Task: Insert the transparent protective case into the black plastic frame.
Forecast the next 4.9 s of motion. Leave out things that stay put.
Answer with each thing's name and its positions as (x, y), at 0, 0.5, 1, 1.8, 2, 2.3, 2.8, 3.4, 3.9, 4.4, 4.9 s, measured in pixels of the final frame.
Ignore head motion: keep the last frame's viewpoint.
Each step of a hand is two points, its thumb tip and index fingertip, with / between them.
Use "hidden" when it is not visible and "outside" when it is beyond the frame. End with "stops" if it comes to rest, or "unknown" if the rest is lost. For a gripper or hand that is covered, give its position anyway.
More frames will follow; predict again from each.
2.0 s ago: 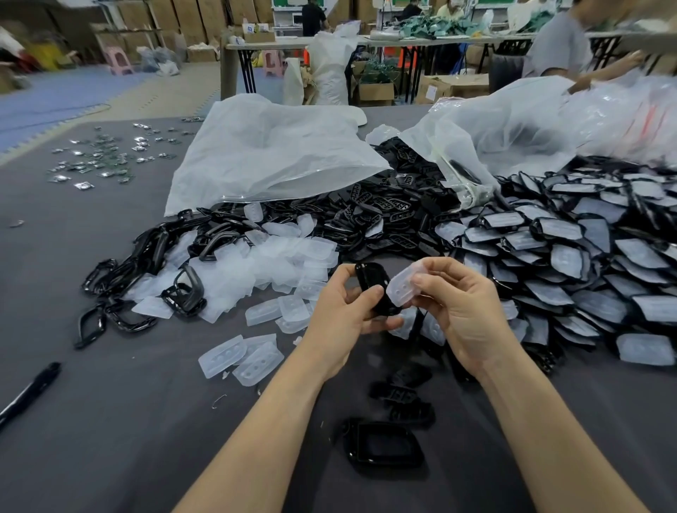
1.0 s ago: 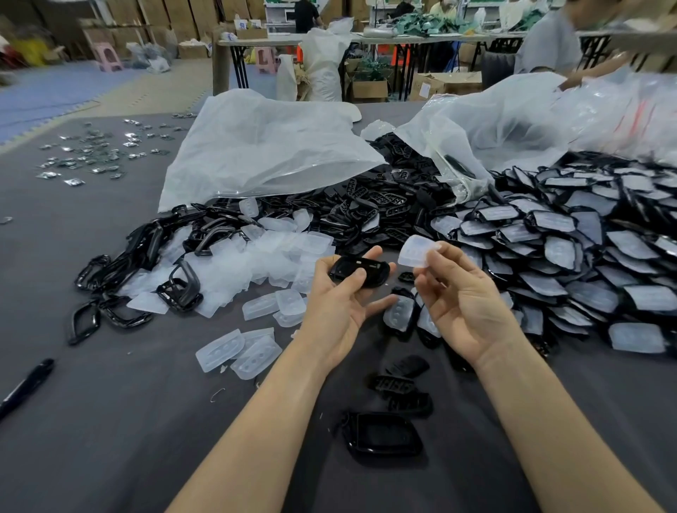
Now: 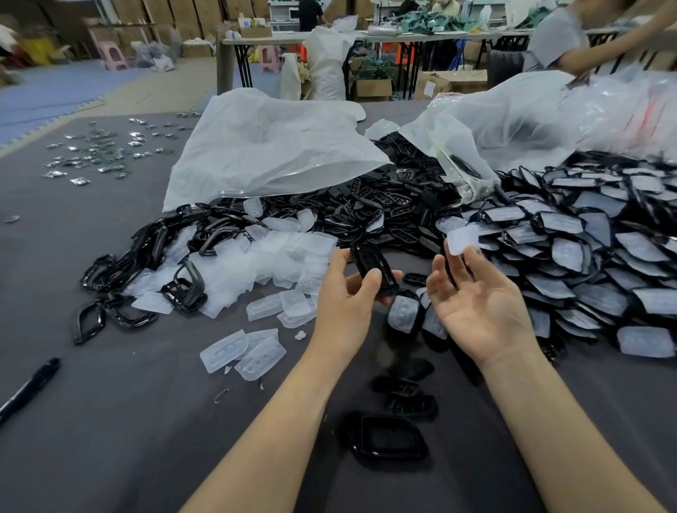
black plastic key-fob frame: (373, 269) (388, 265) (407, 280) (414, 295) (410, 294) (408, 291) (402, 287) (409, 286) (397, 280) stops
transparent protective case: (463, 239) (396, 275) (410, 282) (419, 298) (411, 296) (409, 293) (402, 288) (409, 288) (397, 281) stops
left hand: (376, 267)/(375, 255) (395, 266)/(405, 274) (410, 279)/(423, 282) (419, 290)/(431, 311) (405, 272)/(426, 310) (399, 280)/(419, 298) (414, 287)/(413, 300) (403, 275)/(416, 299) (386, 268)/(403, 299) (385, 270)/(397, 303) (387, 270)/(402, 291)
right hand: (458, 249)/(459, 246) (404, 265)/(411, 258) (412, 266)/(420, 263) (417, 286)/(413, 281) (416, 278)/(415, 276) (413, 275)/(413, 278) (410, 267)/(412, 275) (412, 265)/(415, 271) (405, 268)/(394, 262) (405, 276)/(392, 280) (411, 265)/(400, 283)

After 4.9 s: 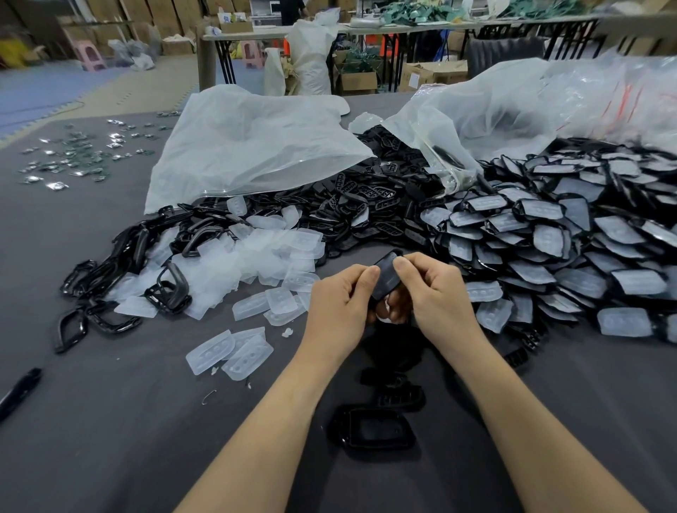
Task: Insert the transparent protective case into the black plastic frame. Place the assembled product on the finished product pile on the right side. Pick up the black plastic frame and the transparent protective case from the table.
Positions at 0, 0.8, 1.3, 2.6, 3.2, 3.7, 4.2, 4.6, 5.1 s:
black plastic key-fob frame: (385, 275) (391, 280) (442, 225) hidden hidden hidden hidden hidden hidden
transparent protective case: (385, 276) (390, 281) (443, 224) hidden hidden hidden hidden hidden hidden
black plastic key-fob frame: (173, 282) (173, 282) (173, 282) (173, 282) (173, 282) (154, 298) (132, 316) (251, 253) (380, 273)
black button insert: hidden hidden hidden hidden hidden (380, 231) (398, 264) (399, 270) (409, 270)
transparent protective case: hidden hidden hidden (272, 268) (274, 264) (191, 229) (224, 234) (252, 239) (365, 269)
left hand: (372, 265)/(387, 284) (379, 266)/(381, 301) (342, 254)/(352, 247) (288, 256)/(281, 258) (279, 250)/(286, 251) (181, 241)/(182, 240) (194, 294)/(210, 294) (258, 258)/(269, 260) (360, 272)/(372, 275)
right hand: (396, 258)/(385, 277) (397, 257)/(396, 260) (462, 207)/(461, 205) (351, 221)/(336, 228) (336, 228)/(331, 228) (376, 230)/(368, 228) (401, 260)/(381, 257) (396, 264)/(374, 262) (375, 275)/(384, 252)

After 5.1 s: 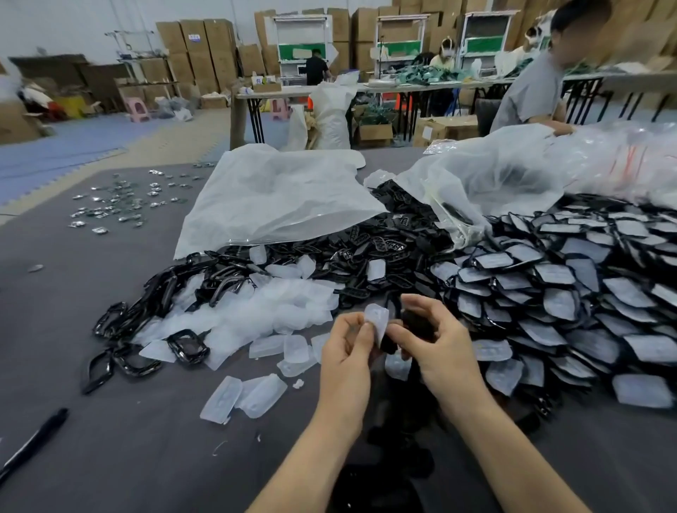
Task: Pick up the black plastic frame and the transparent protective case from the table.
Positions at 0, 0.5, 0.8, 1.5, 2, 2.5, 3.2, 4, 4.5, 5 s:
black plastic key-fob frame: (389, 326) (400, 320) (409, 323) (375, 315) (374, 315) (375, 310) (384, 312) (409, 350) (390, 318) (401, 328)
black button insert: (418, 324) (436, 320) (434, 316) (431, 307) (408, 306) (400, 310) (434, 314) (423, 318) (403, 315) (403, 325)
transparent protective case: (376, 322) (370, 318) hidden hidden hidden hidden hidden (334, 327) stops
left hand: (370, 324)/(381, 328) (368, 319)/(375, 317) (385, 325)/(367, 288) (364, 320)/(370, 319) (361, 325)/(371, 323) (369, 323)/(368, 311) (372, 329)/(375, 319) (391, 334)/(395, 324) (383, 332)/(388, 317) (388, 341)/(405, 324)
right hand: (385, 327)/(394, 305) (403, 307)/(408, 308) (418, 303)/(417, 305) (421, 307)/(428, 295) (413, 313)/(408, 307) (404, 316)/(409, 309) (436, 295)/(426, 283) (419, 304)/(413, 296) (412, 304)/(410, 302) (412, 310)/(417, 305)

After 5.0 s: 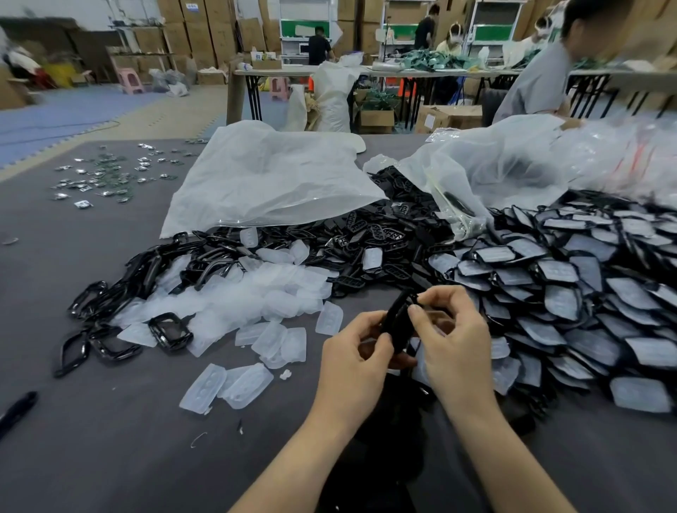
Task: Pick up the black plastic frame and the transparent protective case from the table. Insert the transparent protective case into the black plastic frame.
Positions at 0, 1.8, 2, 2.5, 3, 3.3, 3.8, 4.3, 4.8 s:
black plastic key-fob frame: (399, 322) hidden hidden hidden hidden (375, 313) (379, 316) (387, 321) (395, 325)
black button insert: (401, 319) hidden hidden hidden hidden (376, 312) (380, 315) (388, 320) hidden
transparent protective case: (329, 318) hidden hidden hidden (340, 266) (424, 299) (427, 302) (429, 298) (410, 325)
right hand: (411, 304)/(418, 299) (305, 312)/(310, 294) (310, 299)/(305, 292) (317, 303)/(322, 279) (338, 265)/(343, 248) (434, 293)/(435, 289) (440, 296)/(442, 297) (443, 288)/(444, 293) (408, 310)/(415, 308)

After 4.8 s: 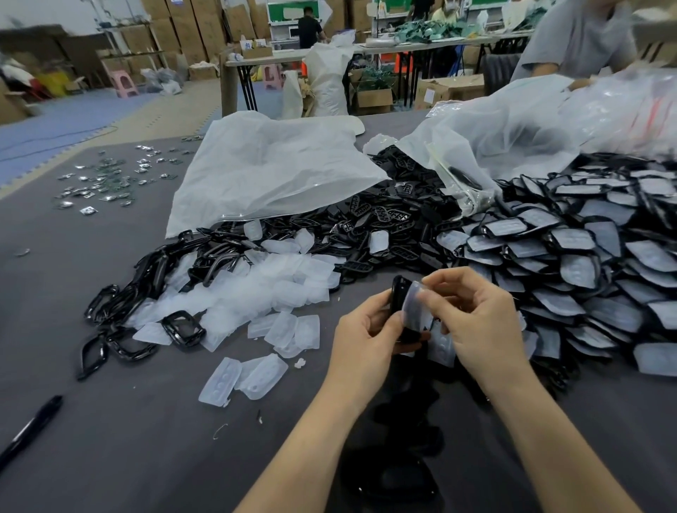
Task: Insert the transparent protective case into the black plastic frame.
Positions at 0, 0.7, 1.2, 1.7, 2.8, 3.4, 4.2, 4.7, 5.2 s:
black plastic key-fob frame: (403, 308) (411, 309) (420, 311) (421, 312) (415, 312) (412, 313) (414, 317) stops
left hand: (403, 313)/(414, 288) (410, 315)/(423, 289) (419, 320)/(430, 289) (413, 322)/(431, 290) (417, 322)/(406, 272) (408, 317)/(409, 283) (416, 321)/(407, 278) (400, 312)/(413, 289) (407, 312)/(428, 306)
right hand: (415, 292)/(421, 289) (413, 290)/(418, 291) (416, 291)/(425, 286) (411, 286)/(419, 288) (408, 291)/(412, 300) (416, 291)/(406, 293) (408, 295)/(404, 302) (403, 298)/(398, 306) (416, 308)/(425, 324)

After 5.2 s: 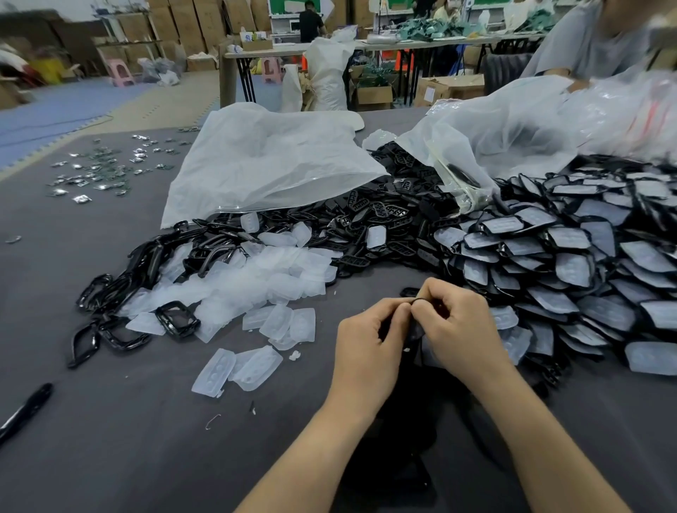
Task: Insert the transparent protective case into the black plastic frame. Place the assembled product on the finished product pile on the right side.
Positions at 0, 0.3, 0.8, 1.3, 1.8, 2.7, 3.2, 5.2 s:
black plastic key-fob frame: (405, 314) (405, 310) (423, 304) (412, 298) (413, 297) (395, 283) (504, 226) hidden
black button insert: hidden hidden hidden hidden (413, 297) (395, 283) hidden hidden
transparent protective case: (408, 310) (407, 310) (423, 299) hidden hidden hidden (505, 223) hidden
left hand: (404, 307)/(425, 301) (396, 307)/(413, 284) (422, 313)/(432, 291) (405, 302)/(415, 288) (393, 301)/(410, 284) (376, 293)/(380, 269) (382, 294)/(376, 269) unknown
right hand: (413, 303)/(421, 319) (419, 286)/(418, 303) (435, 284)/(446, 275) (426, 277)/(419, 288) (427, 277)/(427, 291) (424, 285)/(419, 286) (518, 218)/(530, 226) (230, 252)/(208, 249)

